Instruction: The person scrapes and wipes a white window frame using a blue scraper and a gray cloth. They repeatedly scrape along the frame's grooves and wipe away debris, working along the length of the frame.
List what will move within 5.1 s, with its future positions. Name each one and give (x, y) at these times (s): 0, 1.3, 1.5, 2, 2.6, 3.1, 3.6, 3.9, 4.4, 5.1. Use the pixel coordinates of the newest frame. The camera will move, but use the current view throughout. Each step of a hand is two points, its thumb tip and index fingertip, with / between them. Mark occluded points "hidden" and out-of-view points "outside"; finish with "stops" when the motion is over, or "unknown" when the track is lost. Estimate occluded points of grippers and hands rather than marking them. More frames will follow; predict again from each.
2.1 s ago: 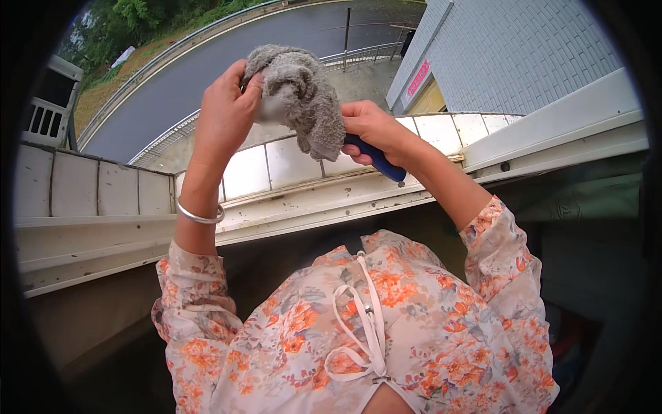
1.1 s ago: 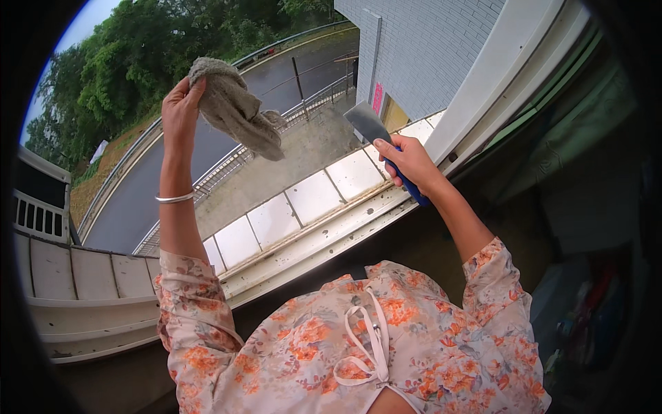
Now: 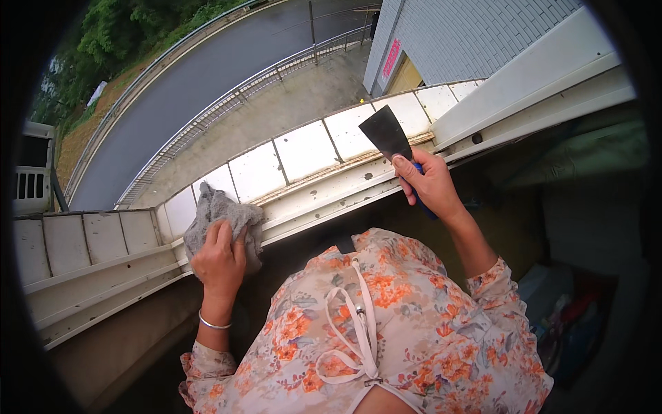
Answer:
gray cloth: (221, 215) (311, 50) (223, 54) (209, 210) (208, 210) (208, 210) (206, 211) (210, 208) (208, 209) (244, 200)
blue-handled metal scraper: (401, 155) (456, 199) (458, 192) (438, 192) (433, 207) (430, 212) (441, 194) (462, 108) (455, 117) (457, 178)
left hand: (239, 237)/(231, 224) (215, 15)/(231, 15) (143, 65)/(162, 60) (246, 206)/(240, 215) (259, 200)/(251, 211) (256, 198)/(253, 205) (257, 197)/(251, 206) (257, 198)/(254, 203) (258, 199)/(248, 211) (301, 223)/(297, 210)
right hand: (395, 157)/(399, 175) (449, 207)/(450, 207) (457, 201)/(460, 183) (420, 192)/(412, 174) (414, 196)/(415, 180) (412, 199)/(415, 182) (423, 188)/(425, 181) (409, 155)/(434, 145) (402, 161)/(424, 151) (465, 186)/(464, 176)

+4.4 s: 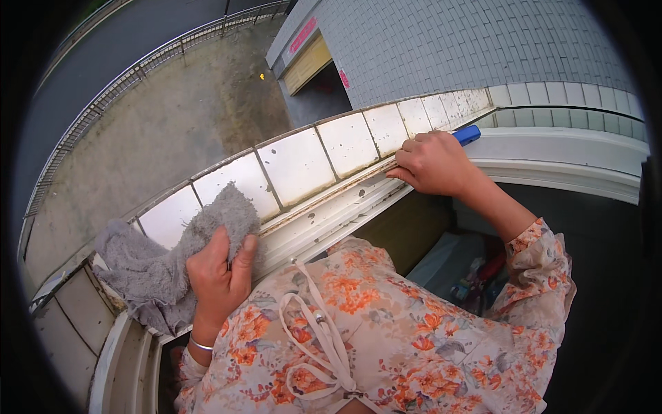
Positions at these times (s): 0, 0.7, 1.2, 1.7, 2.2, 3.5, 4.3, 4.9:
gray cloth: (178, 259) (261, 253) (399, 194) (373, 188) (375, 189) (355, 196) (253, 205) (205, 29)
blue-handled metal scraper: (447, 143) (432, 190) (444, 208) (441, 201) (448, 190) (425, 187) (297, 191) (381, 72)
left hand: (250, 235)/(233, 250) (330, 263)/(323, 250) (391, 195)/(371, 196) (347, 215)/(329, 215) (333, 232)/(323, 221) (312, 224)/(310, 203) (227, 197)/(226, 163) outside
right hand: (389, 175)/(410, 166) (439, 198)/(438, 188) (445, 213)/(445, 204) (428, 203)/(429, 200) (427, 195)/(427, 192) (399, 200)/(392, 195) (295, 207)/(282, 192) (366, 84)/(367, 81)

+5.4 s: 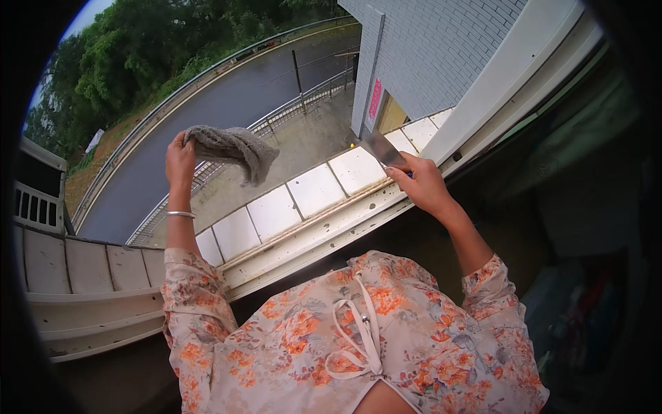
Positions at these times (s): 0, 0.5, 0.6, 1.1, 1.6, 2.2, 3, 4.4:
gray cloth: (234, 149) (144, 246) (217, 264) (266, 271) (308, 251) (295, 250) (384, 206) (449, 227)
blue-handled metal scraper: (391, 157) (411, 192) (414, 198) (428, 213) (409, 226) (394, 226) (480, 213) hidden
left hand: (188, 134)/(186, 127) (95, 249)/(78, 218) (179, 260)/(168, 226) (305, 259)/(311, 235) (336, 262)/(322, 238) (329, 262)/(315, 246) (392, 219)/(385, 209) (369, 231)/(363, 224)
right hand: (388, 170)/(393, 166) (406, 204)/(403, 194) (408, 209)/(406, 200) (428, 220)/(430, 216) (388, 231)/(392, 224) (370, 239)/(365, 235) (467, 211)/(471, 210) (483, 222)/(487, 226)

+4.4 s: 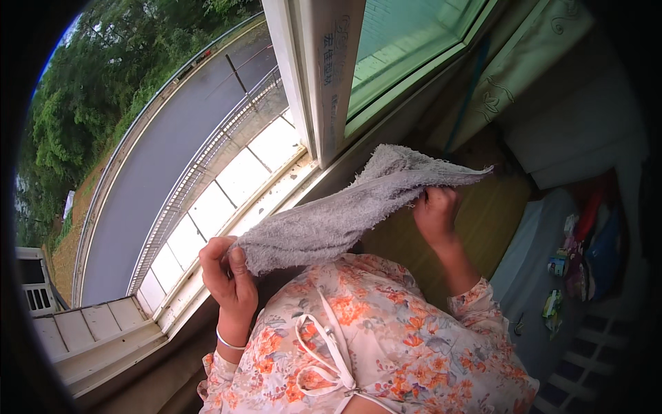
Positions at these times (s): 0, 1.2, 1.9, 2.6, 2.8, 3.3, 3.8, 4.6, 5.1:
gray cloth: (346, 212) (314, 199) (311, 199) (309, 202) (306, 209) (299, 208) (273, 231) (155, 187) (159, 159)
blue-handled metal scraper: hidden (397, 159) (398, 183) (394, 148) (368, 143) (325, 116) (314, 149) (208, 199) (211, 141)
left hand: (236, 249)/(229, 242) (291, 222)/(281, 208) (294, 223)/(284, 211) (291, 223)/(283, 209) (290, 226)/(281, 208) (290, 225)/(276, 205) (261, 245)/(242, 230) (139, 205)/(120, 198) (141, 200)/(122, 190)
right hand: (410, 189)/(417, 192) (370, 170)/(374, 164) (356, 183)/(352, 184) (351, 173)/(353, 172) (343, 177)/(341, 172) (311, 178)/(309, 174) (285, 210)/(290, 201) (168, 170)/(163, 174) (188, 105)/(183, 110)

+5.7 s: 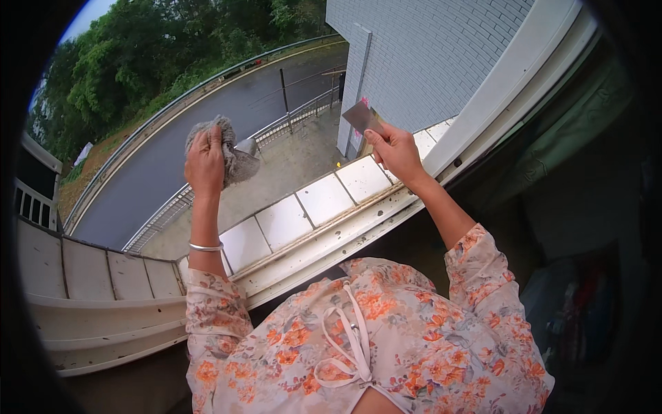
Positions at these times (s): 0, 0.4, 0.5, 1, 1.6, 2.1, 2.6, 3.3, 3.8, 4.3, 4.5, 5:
gray cloth: (230, 153) (209, 139) (186, 172) (421, 252) (389, 221) (382, 222) (378, 228) (375, 229) (344, 252) (325, 256) (307, 236) (299, 115)
blue-handled metal scraper: (370, 126) (417, 163) (416, 171) (461, 243) (454, 207) (474, 200) (478, 189) (461, 185) (409, 210) (394, 221) (400, 214) (396, 184)
left hand: (226, 133)/(224, 142) (111, 154)/(133, 137) (85, 213)/(104, 186) (404, 293)/(384, 254) (326, 247)/(326, 248) (335, 255)/(327, 248) (329, 259)/(323, 255) (347, 266)/(339, 256) (342, 279)/(331, 266) (331, 280)/(313, 253) (304, 251)/(293, 224) (276, 135)/(266, 108)
right hand: (369, 136)/(374, 149) (413, 165)/(412, 179) (413, 173)/(412, 186) (412, 250)/(418, 248) (448, 211)/(448, 218) (452, 202)/(452, 202) (450, 202)/(450, 200) (431, 212)/(432, 207) (375, 240)/(375, 236) (359, 248)/(356, 243) (335, 228)/(335, 221) (322, 134)/(314, 126)

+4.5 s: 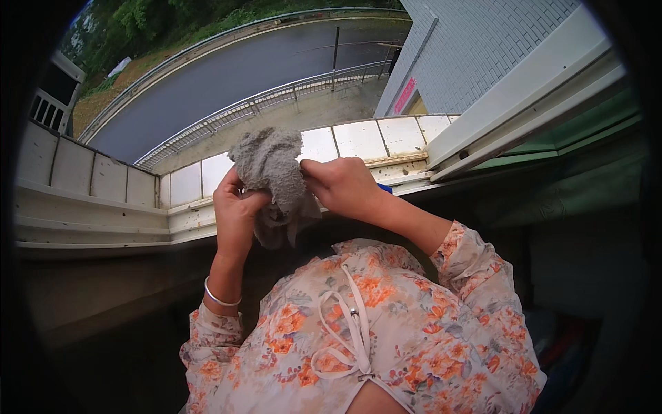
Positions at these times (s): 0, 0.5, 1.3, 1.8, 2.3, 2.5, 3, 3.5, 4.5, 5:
gray cloth: (273, 181) (294, 58) (244, 87) (254, 99) (306, 155) (314, 183) (315, 190) (307, 176) (379, 150) (283, 177)
blue-handled metal scraper: (379, 188) (386, 156) (396, 113) (390, 119) (425, 177) (411, 198) (388, 218) (338, 211) (457, 204) (436, 189)
left hand: (265, 196)/(263, 166) (262, 72)/(264, 46) (241, 62)/(236, 56) (229, 64)/(230, 70) (262, 175)/(266, 153) (264, 217)/(260, 206) (275, 249)/(270, 234) (271, 238)/(252, 219) (385, 220)/(387, 186) (206, 215)/(195, 182)
right hand: (303, 181)/(306, 174) (316, 81)/(311, 73) (378, 97)/(387, 100) (387, 122)/(396, 133) (419, 180)/(419, 186) (408, 202)/(415, 203) (357, 218)/(367, 218) (303, 221)/(305, 217) (436, 198)/(437, 198) (427, 197)/(436, 194)

